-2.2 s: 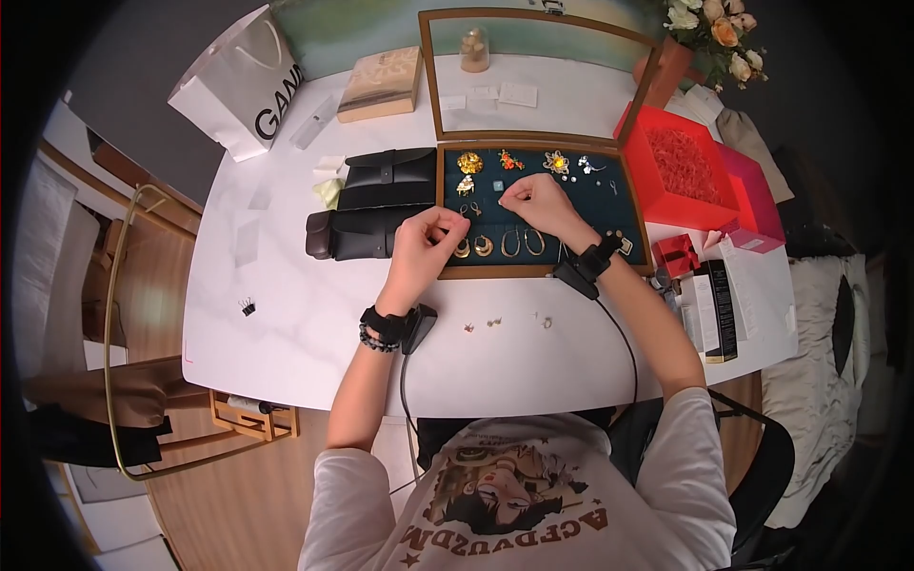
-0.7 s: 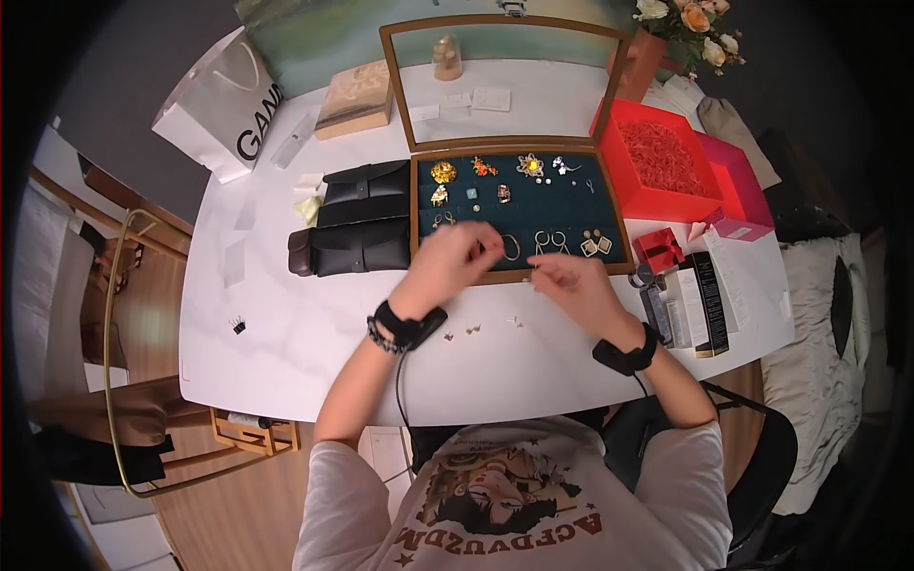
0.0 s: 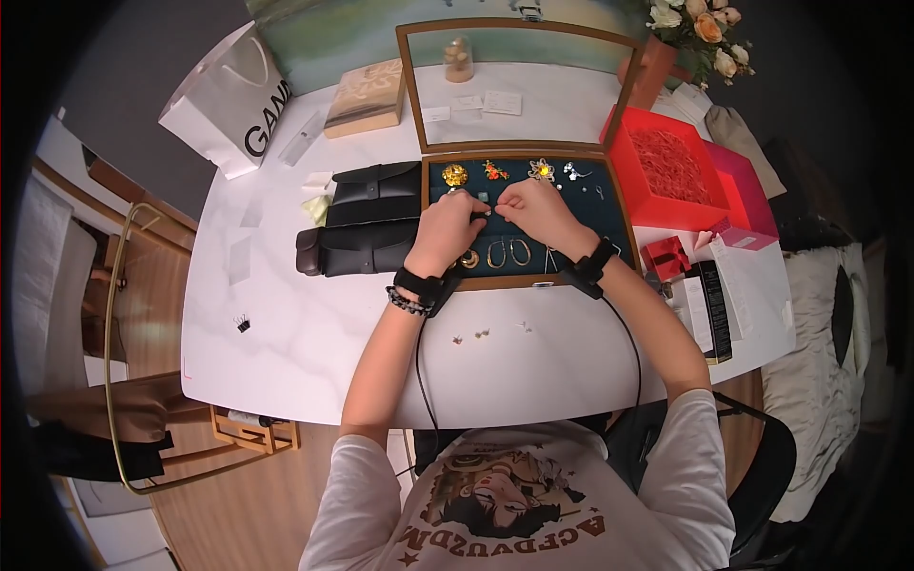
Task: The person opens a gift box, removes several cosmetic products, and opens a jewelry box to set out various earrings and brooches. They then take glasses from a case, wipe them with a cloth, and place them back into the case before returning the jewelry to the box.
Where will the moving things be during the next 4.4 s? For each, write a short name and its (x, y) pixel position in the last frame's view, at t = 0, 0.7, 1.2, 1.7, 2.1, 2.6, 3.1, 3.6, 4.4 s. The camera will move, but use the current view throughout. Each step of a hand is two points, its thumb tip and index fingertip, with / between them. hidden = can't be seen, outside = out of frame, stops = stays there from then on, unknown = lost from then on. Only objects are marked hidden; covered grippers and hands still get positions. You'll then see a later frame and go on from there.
tiny silver stud earring: (524, 324) (524, 324) (524, 324) (527, 318) (530, 310) (532, 212) stops
tiny silver stud earring: (528, 328) (528, 328) (531, 329) (547, 320) (560, 298) (555, 219) (537, 213) stops
left hand: (482, 223)/(485, 209) (486, 223)/(485, 209) (517, 330)/(516, 318) (522, 324)/(519, 318) (522, 320)/(521, 317) (527, 213)/(527, 212) (524, 213)/(524, 211) (524, 209)/(522, 207) (484, 271)/(478, 265)
right hand: (499, 208)/(503, 206) (502, 212)/(503, 208) (539, 338)/(540, 327) (552, 325)/(553, 323) (565, 303)/(559, 299) (558, 216)/(553, 220) (541, 210)/(543, 211) (542, 212)/(544, 212) (538, 252)/(536, 252)

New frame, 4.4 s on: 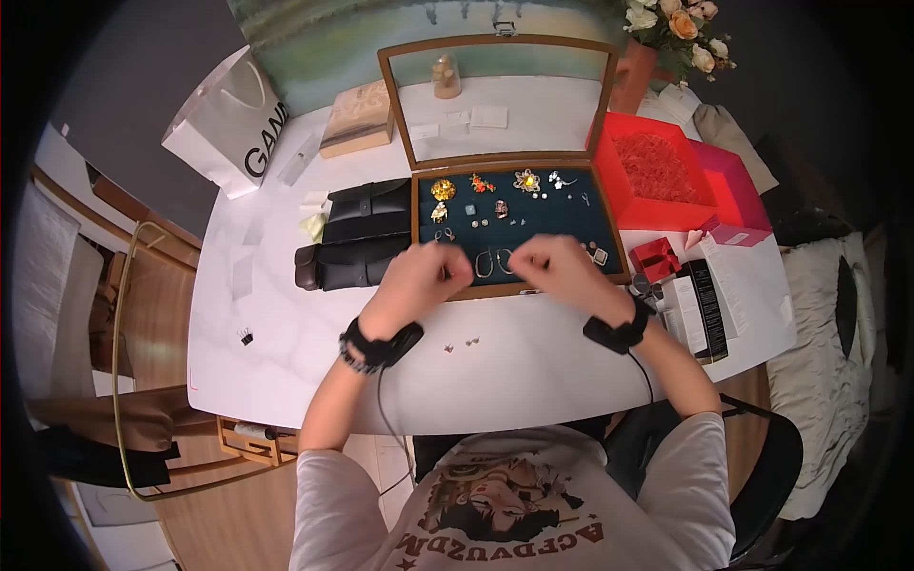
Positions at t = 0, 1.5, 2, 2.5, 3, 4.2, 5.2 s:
small green stud earring: (468, 343) (539, 221) (540, 221) (544, 217) stops
small green stud earring: (476, 340) (560, 216) (548, 219) (559, 213) stops
small pink stud earring: (447, 348) (447, 348) hidden hidden hidden (442, 345) (466, 341)
small pink stud earring: (451, 348) (451, 348) hidden hidden hidden (448, 345) (577, 276)
left hand: (467, 280)/(462, 275) (535, 219)/(535, 220) (534, 218)/(533, 221) (536, 214)/(541, 219) (540, 216)/(544, 221) (445, 356)/(437, 350) (462, 347)/(462, 342)
right hand: (519, 260)/(518, 260) (563, 212)/(560, 214) (550, 218)/(555, 217) (560, 210)/(560, 214) (562, 216)/(563, 220) (453, 348)/(455, 346) (583, 272)/(579, 272)

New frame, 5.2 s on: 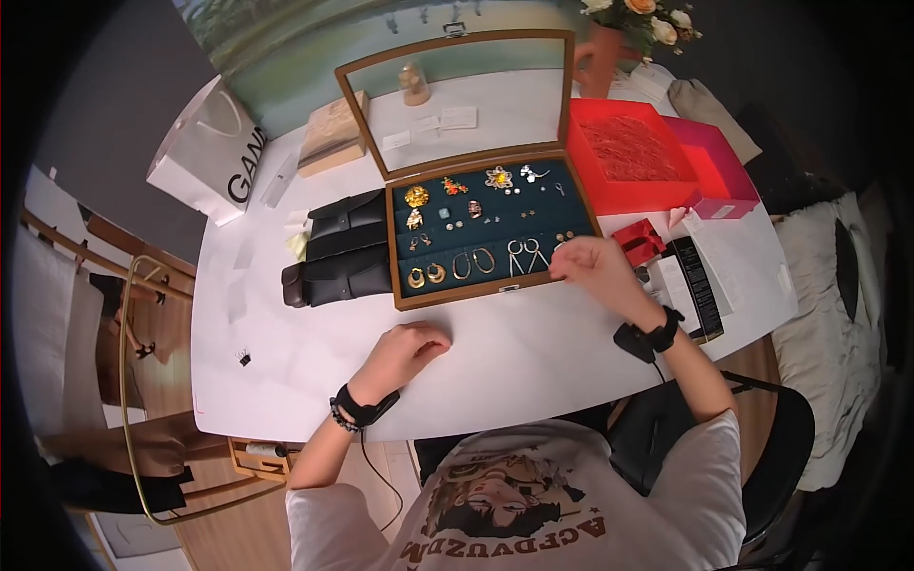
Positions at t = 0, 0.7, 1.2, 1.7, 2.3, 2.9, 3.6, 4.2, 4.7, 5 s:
small pink stud earring: (448, 343) (554, 209) (554, 208) (543, 201) stops
small pink stud earring: (553, 267) (559, 206) stops
left hand: (444, 349)/(445, 344) (547, 212)/(551, 210) (548, 211)/(547, 206) (536, 207)/(532, 203) (430, 298)/(418, 292) (418, 296)/(408, 297) (376, 264)/(374, 267) (413, 292)/(399, 296) stops
right hand: (557, 263)/(554, 263) (564, 205)/(564, 209) (566, 205)/(565, 207) (572, 201)/(570, 202) (503, 71)/(509, 52) (443, 27)/(455, 30) (517, 282)/(518, 277) (501, 295)/(523, 286) (507, 298)/(513, 270) (505, 298)/(493, 261)

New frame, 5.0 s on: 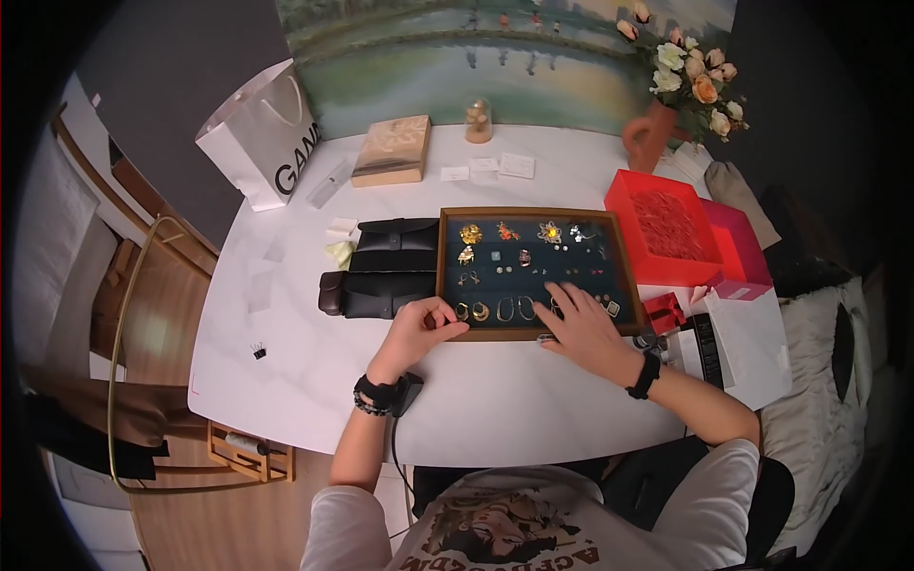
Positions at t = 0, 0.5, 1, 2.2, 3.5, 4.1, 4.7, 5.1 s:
wooden jewelry box with glass lid: (536, 270) (529, 257) (523, 246) stops
black leather glasses case: (381, 294) (385, 296) (379, 268) (390, 267) stops
black leather glasses case: (397, 238) (398, 238) (392, 217) (400, 214) stops
long white cosmetic box: (727, 340) (727, 340) (727, 340) (725, 327) (695, 221) (707, 232) stops
long black cosmetic box: (706, 350) (706, 350) (706, 350) (706, 350) (711, 350) (745, 309) (732, 238) (696, 205)
left hand: (463, 327)/(450, 327) (387, 327)/(359, 272) (385, 297)/(356, 250) (693, 404)/(708, 372) (704, 405)/(710, 393) (730, 389)/(742, 363) (742, 335)/(741, 280) (699, 407)/(714, 341)

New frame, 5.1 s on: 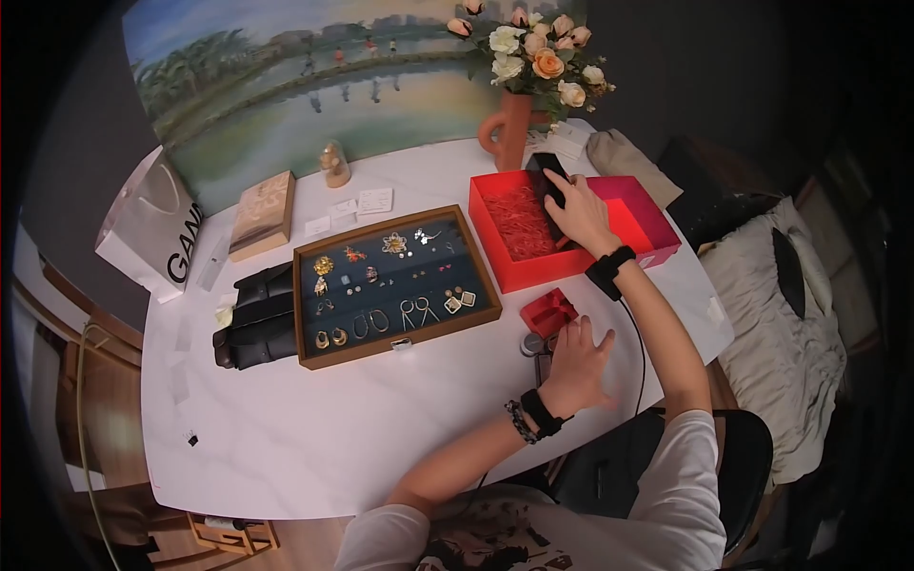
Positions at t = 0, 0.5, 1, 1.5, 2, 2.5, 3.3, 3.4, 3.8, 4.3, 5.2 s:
long black cosmetic box: (551, 193) (549, 212) (571, 212) stops
short white cosmetic box: (597, 378) (593, 362) (593, 307) (585, 216) (553, 229) (548, 230) (544, 228) (543, 229) (541, 227) (539, 226) (540, 235)
slim silver cosmetic box: (563, 378) (563, 378) (563, 378) (568, 366) (572, 354) (531, 242) (535, 253) stops
slim silver cosmetic box: (550, 386) (550, 386) (550, 386) (550, 386) (550, 386) (550, 386) (550, 386) (551, 388) (556, 311) (531, 239) hidden
left hand: (608, 402)/(607, 330) (590, 399)/(591, 339) (591, 337)/(562, 239) (580, 404)/(577, 361) (571, 373)/(566, 321) (543, 267)/(518, 235) (559, 370)/(549, 340) (552, 405)/(553, 367) (562, 341)/(556, 281) (542, 262)/(521, 227) (539, 275)/(526, 244)
right hand: (549, 200)/(549, 172) (549, 221)/(563, 201) (573, 302)/(576, 269) (573, 216)/(589, 192) (539, 230)/(541, 202) (545, 230)/(544, 220) (546, 230)/(548, 219) (547, 229)/(549, 218) (547, 230)/(549, 218) (546, 230)/(549, 219) (540, 322)/(569, 299)

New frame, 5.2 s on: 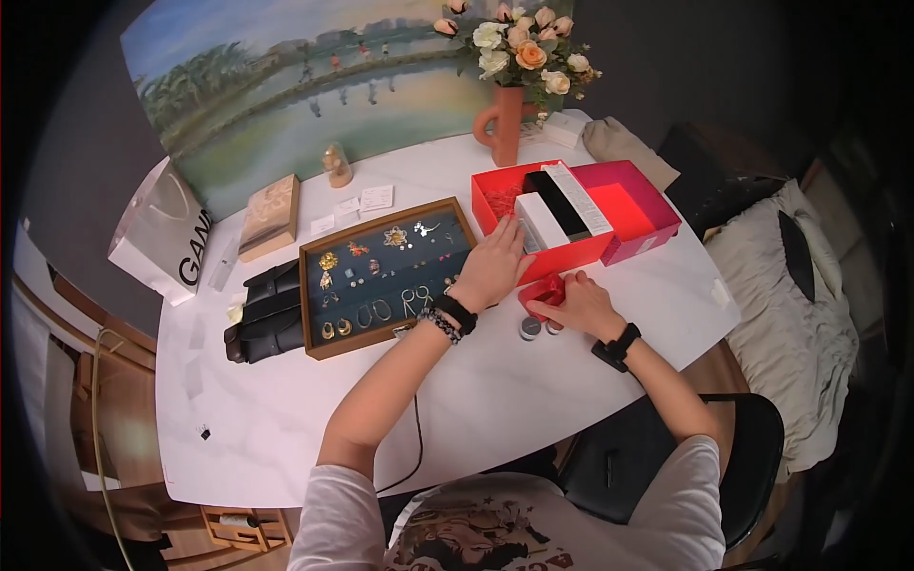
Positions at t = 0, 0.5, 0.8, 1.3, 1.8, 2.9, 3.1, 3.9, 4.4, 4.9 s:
small red gift box with bow: (541, 295) (555, 283) (573, 220) (499, 186) (504, 201) stops
small round gray cosmetic jar: (530, 328) (530, 328) (530, 328) (530, 328) (530, 328) (532, 271) (503, 197) (508, 214) stops
small round reddish cosmetic jar: (554, 325) (554, 325) (554, 325) (554, 325) (554, 325) (563, 326) (562, 326) (563, 313) (511, 183) (509, 185)
left hand: (532, 257)/(519, 229) (527, 259)/(517, 228) (522, 254)/(520, 232) (522, 256)/(526, 240) (522, 255)/(526, 241) (536, 282)/(535, 264) (518, 206)/(510, 193) (530, 245)/(515, 220) (521, 246)/(509, 215) (519, 247)/(507, 216)
right hand: (538, 305)/(566, 282) (564, 273)/(568, 260) (581, 210)/(590, 199) (501, 173)/(525, 160) (511, 186)/(522, 177) (565, 335)/(566, 332) (564, 332)/(566, 332) (569, 314)/(569, 306) (511, 179)/(518, 182) (617, 228)/(625, 238)

